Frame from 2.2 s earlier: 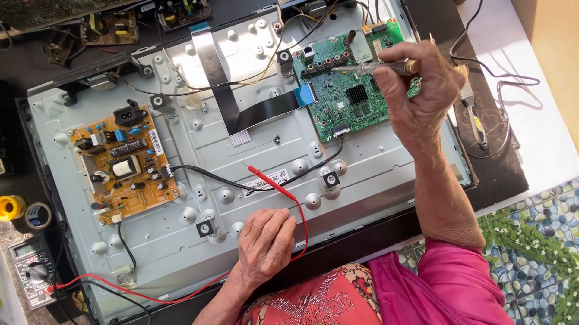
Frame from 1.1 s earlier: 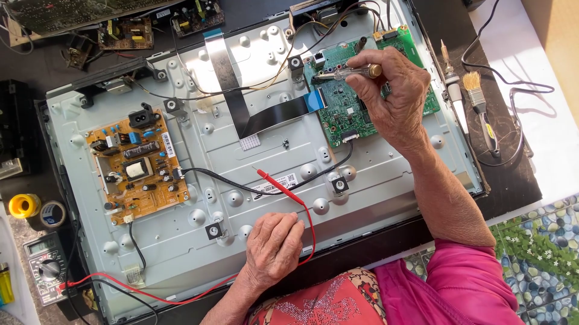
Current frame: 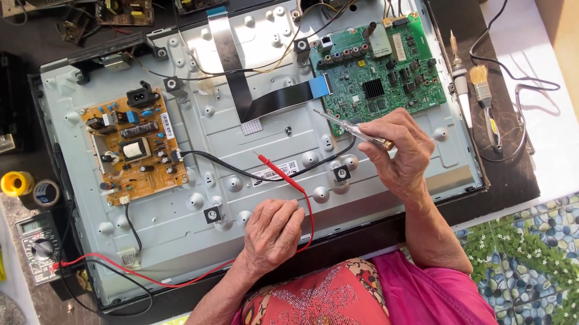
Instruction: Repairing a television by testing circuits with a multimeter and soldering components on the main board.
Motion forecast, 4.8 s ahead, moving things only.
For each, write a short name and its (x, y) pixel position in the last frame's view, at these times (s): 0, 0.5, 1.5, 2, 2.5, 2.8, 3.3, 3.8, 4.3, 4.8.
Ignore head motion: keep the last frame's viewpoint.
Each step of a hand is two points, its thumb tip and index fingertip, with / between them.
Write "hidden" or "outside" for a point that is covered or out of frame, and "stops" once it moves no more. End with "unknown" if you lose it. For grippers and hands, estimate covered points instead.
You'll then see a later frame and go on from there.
clear-handled tester screwdriver: (356, 132) (385, 138) (384, 135) (393, 123) (393, 122) (393, 129) (387, 134) (385, 129) stops
left hand: (293, 217)/(301, 210) (295, 210)/(300, 200) (284, 124)/(294, 130) (283, 117)/(296, 124) (279, 118)/(296, 125) (282, 119)/(296, 127) (282, 120)/(286, 118) (320, 126)/(329, 122) (327, 115)/(331, 111) (326, 115)/(329, 111)
right hand: (362, 141)/(368, 128) (393, 146)/(401, 134) (401, 143)/(405, 130) (415, 131)/(412, 122) (413, 130)/(409, 123) (406, 135)/(406, 121) (403, 141)/(406, 132) (399, 136)/(405, 130) stops

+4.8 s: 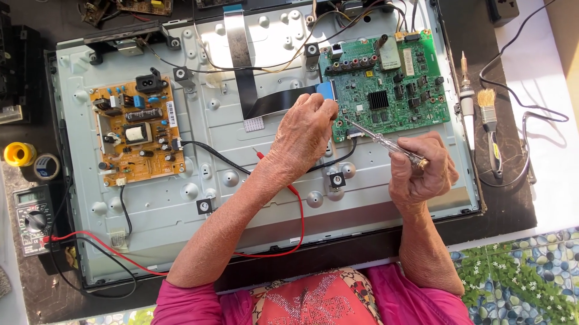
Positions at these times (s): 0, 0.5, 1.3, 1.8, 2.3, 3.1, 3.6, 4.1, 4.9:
clear-handled tester screwdriver: (385, 143) (388, 144) (389, 144) (388, 144) (388, 145) (473, 172) (462, 161) (386, 153) (360, 127)
left hand: (327, 123)/(330, 120) (327, 126)/(334, 120) (333, 130)/(344, 114) (331, 133)/(355, 112) (341, 128)/(360, 113) (326, 128)/(347, 124) (359, 132)/(373, 133) (348, 131)/(354, 124) (309, 139)/(313, 130)
right hand: (393, 153)/(402, 143) (392, 154)/(401, 143) (393, 153)/(398, 143) (392, 151)/(396, 141) (390, 152)/(395, 142) (499, 179)/(496, 175) (457, 152)/(458, 149) (346, 136)/(360, 123) (353, 123)/(354, 119)

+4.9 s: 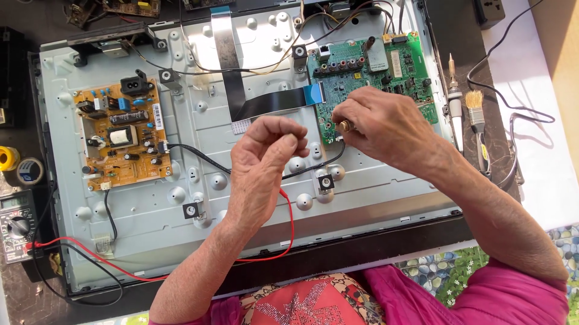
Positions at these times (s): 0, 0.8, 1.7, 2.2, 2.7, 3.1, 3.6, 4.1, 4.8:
clear-handled tester screwdriver: (348, 125) (373, 109) (375, 107) (376, 110) (379, 108) (378, 107) (378, 107) (380, 111) (363, 125)
left hand: (295, 137)/(300, 128) (281, 167)/(286, 164) (264, 170)/(269, 168) (259, 168)/(263, 166) (249, 163)/(252, 162) (247, 162)/(250, 161) (245, 163)/(249, 162) (241, 164)/(246, 161) (237, 167)/(240, 164)
right hand: (341, 121)/(342, 117) (336, 130)/(339, 121) (325, 124)/(338, 122) (334, 127)/(338, 123) (328, 124)/(339, 123) (329, 126)/(339, 123) (328, 121)/(336, 122) (326, 125)/(337, 123) (333, 116)/(336, 120)

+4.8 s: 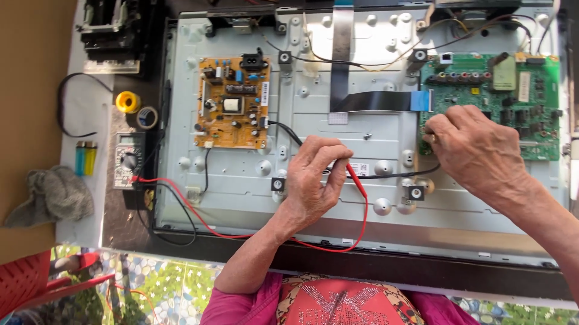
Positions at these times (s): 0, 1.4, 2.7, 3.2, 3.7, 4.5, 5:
clear-handled tester screwdriver: (470, 144) (469, 139) (470, 142) (467, 141) (468, 139) (488, 144) (488, 144)
right hand: (437, 128)/(440, 133) (438, 132)/(448, 132) (440, 138)/(439, 134) (434, 132)/(452, 136) (438, 129)/(446, 132) (438, 131)/(445, 134) (437, 132)/(442, 132)

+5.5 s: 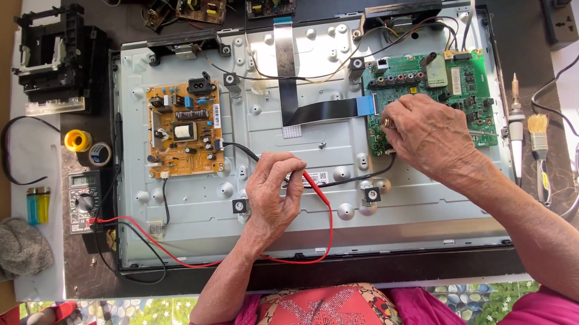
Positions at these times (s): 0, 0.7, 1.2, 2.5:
clear-handled tester screwdriver: (441, 129) (436, 135) (433, 138) (422, 136)
left hand: (300, 167)/(306, 165) (301, 168)/(307, 166) (299, 170)/(303, 168) (294, 179)/(299, 178)
right hand: (382, 129)/(394, 124) (377, 135)/(390, 134) (389, 132)/(391, 136) (389, 135)/(397, 136)

